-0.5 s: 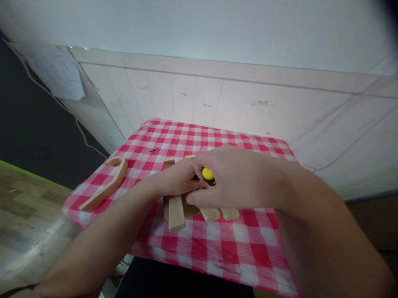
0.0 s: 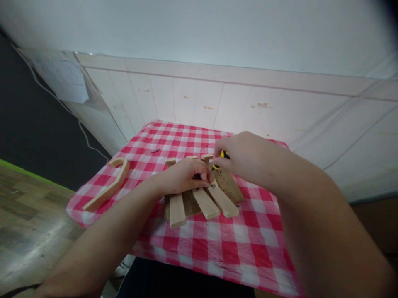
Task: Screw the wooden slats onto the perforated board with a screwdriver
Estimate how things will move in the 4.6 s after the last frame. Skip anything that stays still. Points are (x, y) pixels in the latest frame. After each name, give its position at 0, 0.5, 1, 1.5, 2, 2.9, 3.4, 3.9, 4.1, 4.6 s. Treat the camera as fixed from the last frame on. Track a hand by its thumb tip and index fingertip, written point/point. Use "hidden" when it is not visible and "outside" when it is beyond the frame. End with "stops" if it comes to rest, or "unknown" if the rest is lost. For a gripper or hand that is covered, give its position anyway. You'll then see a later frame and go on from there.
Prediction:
yellow and black screwdriver: (222, 158) (235, 168) (226, 170) (228, 169) (227, 172) (226, 170) (219, 172) (219, 170) (219, 169) (217, 166)
right hand: (218, 157)/(223, 160) (230, 165)/(242, 172) (221, 165)/(234, 172) (224, 162)/(235, 169) (220, 164)/(232, 169) (223, 166)/(231, 170) (216, 168)/(223, 170) unknown

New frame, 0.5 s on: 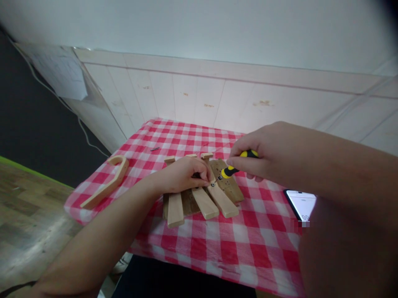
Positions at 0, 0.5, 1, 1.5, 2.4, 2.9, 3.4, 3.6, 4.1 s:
yellow and black screwdriver: (235, 166) (227, 169) (229, 168) (227, 171) (226, 169) (219, 170) (219, 169) (219, 168) (217, 165)
right hand: (230, 163)/(242, 171) (222, 163)/(235, 171) (224, 161)/(235, 168) (221, 163)/(233, 168) (223, 164)/(231, 169) (216, 166)/(223, 169) unknown

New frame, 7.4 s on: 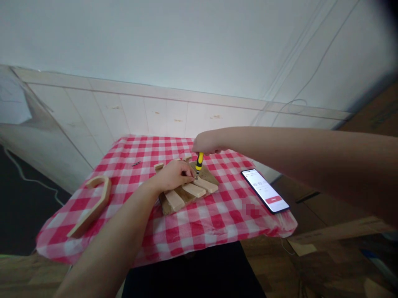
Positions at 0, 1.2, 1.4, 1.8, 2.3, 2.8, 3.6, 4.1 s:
yellow and black screwdriver: (200, 161) hidden hidden (203, 163) (200, 163) (196, 163) (193, 168) (210, 166)

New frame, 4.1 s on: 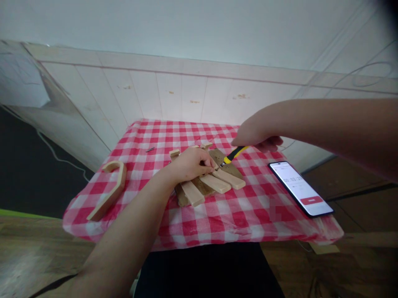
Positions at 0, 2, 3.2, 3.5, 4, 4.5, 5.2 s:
yellow and black screwdriver: (233, 155) hidden (225, 148) (219, 154) (218, 157) (225, 156) (225, 148)
left hand: (211, 170)/(210, 173) (212, 169)/(209, 171) (204, 197)/(208, 177) (205, 219)/(214, 187) (196, 213)/(206, 199) (209, 198)/(206, 181) (149, 113)/(148, 136)

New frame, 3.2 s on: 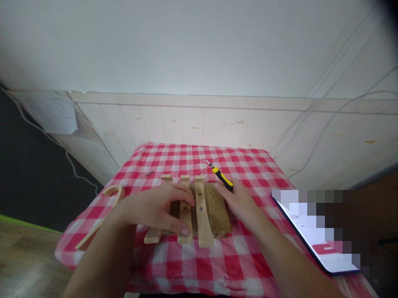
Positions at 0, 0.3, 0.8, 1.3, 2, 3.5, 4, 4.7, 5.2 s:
yellow and black screwdriver: (221, 177) (215, 183) (216, 185) (219, 188) (222, 176) hidden (47, 256) (90, 245) (77, 277)
curved wooden slat: (103, 217) (103, 217) (103, 217) (103, 217) (103, 217) (103, 217) (103, 217) (113, 219) (87, 211)
left hand: (189, 236)/(197, 212) (185, 266)/(201, 225) (179, 256)/(191, 241) (191, 241)/(193, 218) (147, 147)/(143, 168) (143, 172)/(143, 167) outside (98, 256)/(90, 247) (41, 274)/(46, 254)
right hand: (217, 183)/(220, 187) (211, 195)/(216, 188) (212, 195)/(215, 189) (209, 203)/(216, 182) (220, 183)/(221, 183) unknown

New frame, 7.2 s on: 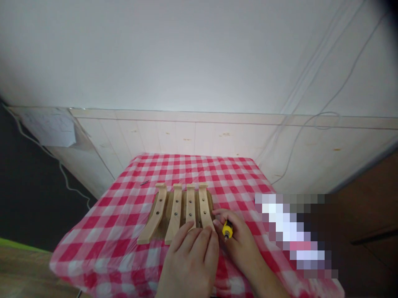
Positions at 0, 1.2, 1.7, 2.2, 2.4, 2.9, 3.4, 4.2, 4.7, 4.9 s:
yellow and black screwdriver: (228, 230) (233, 234) (177, 234) (112, 234) (83, 234) (124, 203) (122, 210) (66, 250) (186, 222) (216, 183)
small dark screw: hidden hidden hidden (106, 201) (106, 201) hidden hidden (132, 181) (138, 171) (184, 182)
left hand: (214, 251)/(220, 236) (198, 247)/(198, 228) (130, 233)/(136, 236) outside outside (119, 196)/(121, 195) (144, 188)/(146, 192) (136, 183)/(138, 183) (144, 171)/(144, 169) (185, 181)/(185, 181)

